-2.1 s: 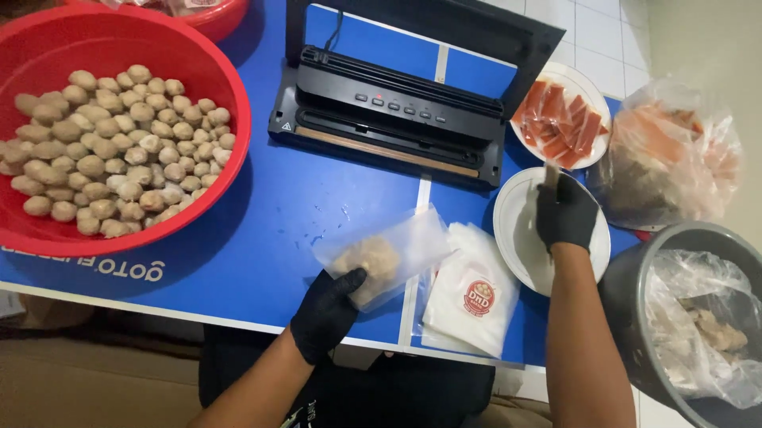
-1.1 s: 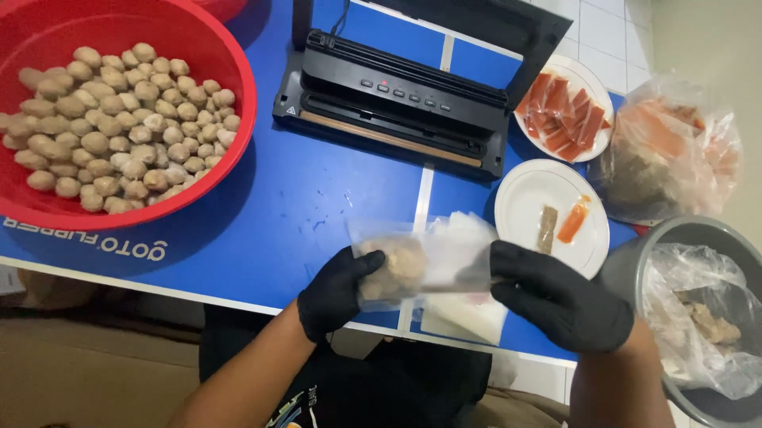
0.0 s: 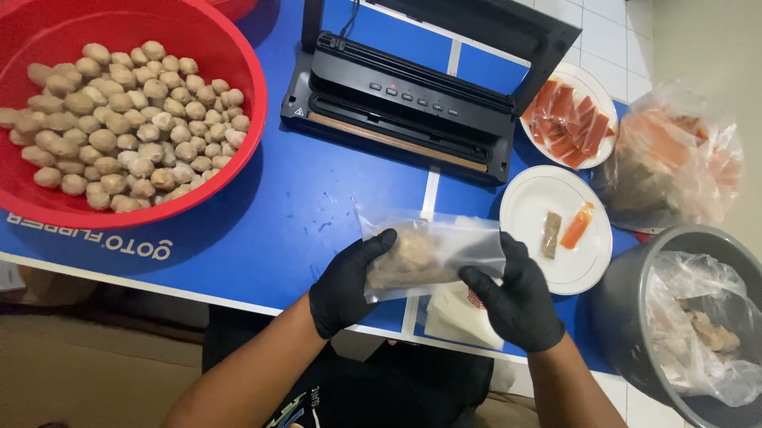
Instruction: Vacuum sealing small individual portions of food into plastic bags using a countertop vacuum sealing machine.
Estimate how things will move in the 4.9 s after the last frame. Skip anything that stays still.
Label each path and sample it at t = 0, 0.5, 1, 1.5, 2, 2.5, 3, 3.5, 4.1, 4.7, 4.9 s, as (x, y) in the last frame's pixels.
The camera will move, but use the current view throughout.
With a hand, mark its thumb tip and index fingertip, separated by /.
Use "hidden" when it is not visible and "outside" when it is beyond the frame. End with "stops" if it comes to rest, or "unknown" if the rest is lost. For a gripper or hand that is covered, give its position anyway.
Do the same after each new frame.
clear plastic bag of meatballs: (431, 254) (432, 262) (408, 253) (414, 257) (427, 262) (434, 289) (425, 304) (429, 314) (422, 313) (430, 293) (422, 294)
long brown seasoning sachet: (411, 279) (405, 283) (391, 279) hidden hidden hidden hidden hidden hidden hidden hidden
orange sauce sachet: (577, 226) (577, 226) (578, 225) (548, 205) (533, 261) (449, 288) (429, 306) (426, 312) (415, 307) (415, 290) (395, 292)
left hand: (403, 226)/(413, 242) (389, 234)/(418, 239) (384, 232)/(386, 237) (405, 261)/(397, 241) (369, 231)/(404, 239) (381, 251)/(407, 270) (385, 271)/(418, 260) (395, 295)/(426, 278) (382, 285)/(419, 268) (353, 264)/(422, 267) (372, 267)/(417, 277)
right hand: (469, 269)/(476, 251) (454, 284)/(469, 245) (576, 221)/(592, 218) (547, 221)/(559, 210) (542, 282)/(540, 259) (476, 301)/(464, 278) (456, 314)/(436, 303) (465, 324)/(445, 307) (466, 324)/(446, 304) (441, 296)/(444, 285) (435, 292)/(428, 283)

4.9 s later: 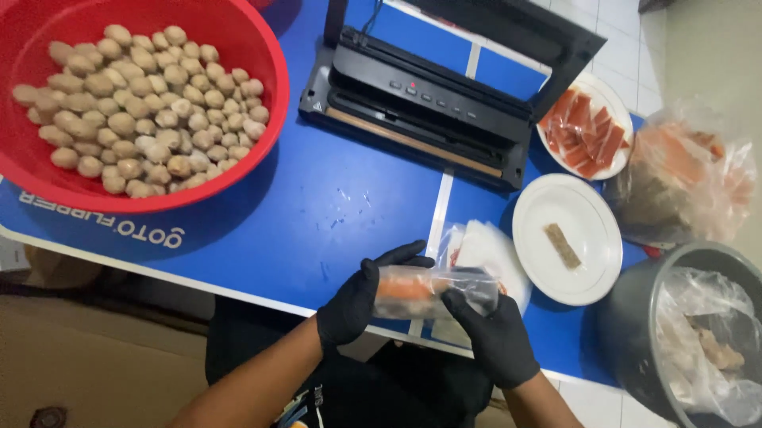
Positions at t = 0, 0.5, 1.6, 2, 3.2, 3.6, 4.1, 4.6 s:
clear plastic bag of meatballs: (433, 292) (432, 278) (423, 244) (421, 246) (404, 239) (409, 241) (421, 255) (417, 247)
orange sauce sachet: (407, 289) (409, 276) (405, 238) (402, 240) (383, 230) (388, 232) (398, 245) (400, 237)
red sauce sachet: hidden hidden hidden hidden (554, 142) (506, 243) (442, 266) (429, 258)
left hand: (384, 263)/(427, 276) (414, 293)/(423, 274) (400, 255)/(416, 235) (405, 258)/(414, 238) (389, 247)/(394, 220) (388, 252)/(400, 225) (391, 263)/(403, 240) (375, 231)/(403, 227)
right hand: (449, 291)/(440, 282) (447, 277)/(438, 274) (600, 146)/(597, 154) (578, 138)/(602, 139) (576, 142)/(570, 141) (542, 249)/(540, 236) (485, 275)/(479, 276) (452, 262)/(459, 240)

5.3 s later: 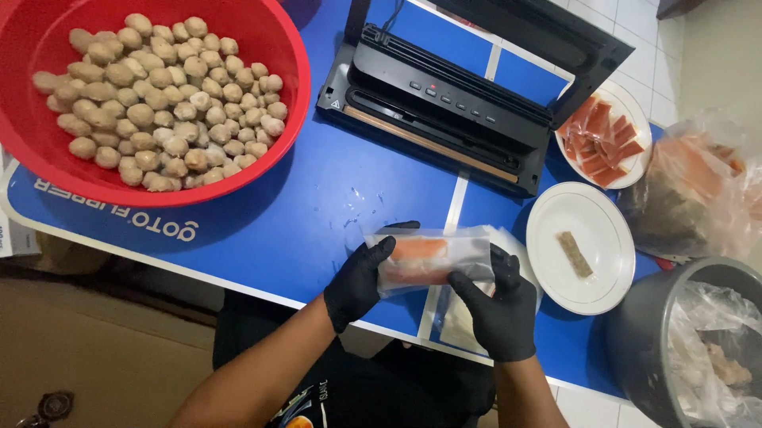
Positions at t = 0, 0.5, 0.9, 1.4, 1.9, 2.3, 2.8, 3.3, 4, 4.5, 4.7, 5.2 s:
clear plastic bag of meatballs: (433, 259) (430, 264) (430, 268) (427, 323) (431, 297) (438, 278) (433, 280) (432, 260) (434, 252) (430, 243) (417, 240) (422, 204)
orange sauce sachet: (417, 248) (418, 252) (415, 254) (423, 297) hidden hidden hidden hidden hidden hidden hidden hidden
red sauce sachet: (419, 276) (414, 278) (412, 281) (398, 310) hidden hidden hidden hidden hidden hidden hidden hidden
left hand: (391, 237)/(420, 242) (395, 243)/(420, 238) (398, 250)/(416, 244) (420, 259)/(440, 293) (415, 260)/(418, 219) (423, 287)/(422, 252) (427, 260)/(410, 264) (410, 251)/(433, 221) (407, 242)/(412, 235) (403, 232)/(408, 226) (387, 218)/(390, 216) (403, 170)/(401, 166)
right hand: (455, 275)/(475, 249) (434, 290)/(477, 245) (445, 293)/(458, 264) (460, 341)/(452, 281) (448, 290)/(443, 286) (446, 276)/(448, 261) (434, 275)/(435, 258) (454, 251)/(452, 239) (487, 263)/(495, 232) (461, 245)/(461, 239) (465, 228)/(461, 228) (466, 181)/(461, 182)

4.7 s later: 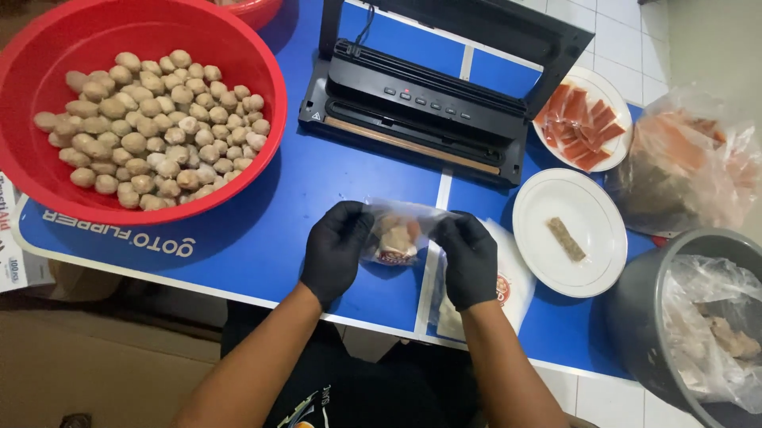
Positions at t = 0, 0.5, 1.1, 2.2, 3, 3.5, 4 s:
clear plastic bag of meatballs: (399, 234) (404, 200) (415, 191) (412, 174) (407, 171) (408, 172) (417, 172)
left hand: (367, 215)/(371, 213) (382, 169)/(380, 167) (396, 153)/(393, 152) (384, 135)/(381, 149) (386, 134)/(393, 129) (393, 148)/(395, 126) (385, 164)/(367, 143)
right hand: (444, 219)/(441, 219) (444, 175)/(440, 176) (448, 157)/(444, 160) (451, 149)/(450, 161) (435, 154)/(439, 147) (442, 153)/(448, 142) (446, 171)/(466, 144)

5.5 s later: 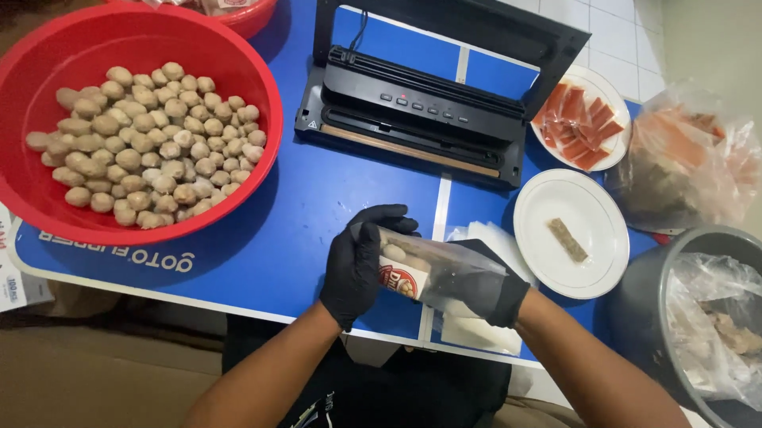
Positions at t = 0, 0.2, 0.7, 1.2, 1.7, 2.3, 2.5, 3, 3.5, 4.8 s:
clear plastic bag of meatballs: (429, 271) (435, 269) (431, 272) (432, 273) (425, 277) (408, 261) (414, 266) (420, 222) (410, 208) (410, 182)
left hand: (371, 221)/(406, 210) (395, 232)/(415, 242) (385, 222)/(405, 254) (353, 215)/(393, 248) (403, 242)/(409, 262) (374, 220)/(384, 238) (382, 222)/(386, 242) (369, 218)/(390, 205) (390, 177)/(389, 178) (388, 143)/(391, 140)
right hand: (429, 288)/(426, 269) (419, 277)/(418, 262) (434, 280)/(428, 267) (453, 267)/(450, 239) (444, 282)/(436, 269) (436, 262)/(440, 242) (439, 258)/(437, 240) (450, 212)/(452, 208) (438, 183)/(436, 184) (445, 157)/(447, 150)

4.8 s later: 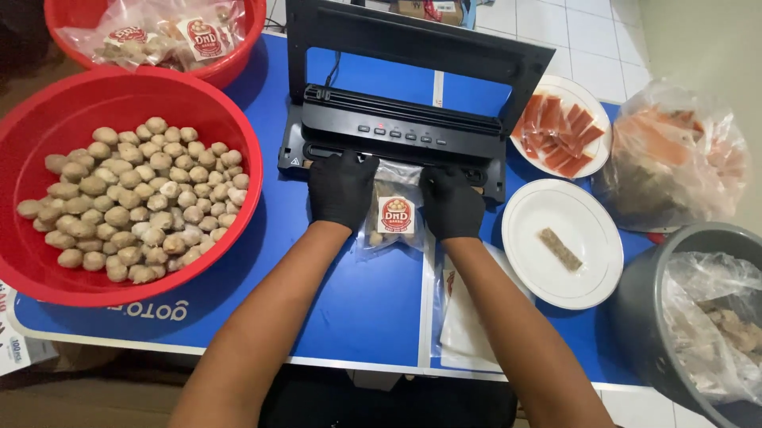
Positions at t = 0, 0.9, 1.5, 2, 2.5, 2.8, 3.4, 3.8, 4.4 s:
vacuum sealer lid: (418, 42) (418, 42) (418, 42) (418, 42) (415, 41) (402, 58) (396, 152) (402, 157) (402, 161)
left hand: (368, 172)/(370, 169) (370, 172)/(368, 161) (412, 251)/(407, 186) (411, 250)/(409, 179) (412, 259)/(408, 180) (409, 256)/(403, 182) (406, 248)/(405, 189) (359, 113)/(340, 87) (349, 88)/(336, 79)
right hand: (426, 180)/(427, 173) (426, 189)/(430, 173) (428, 191)/(433, 171) (465, 137)/(480, 107) (487, 75)/(513, 31) (498, 79)/(506, 69) (462, 190)/(468, 164) (460, 143)/(476, 125) (471, 130)/(485, 110)

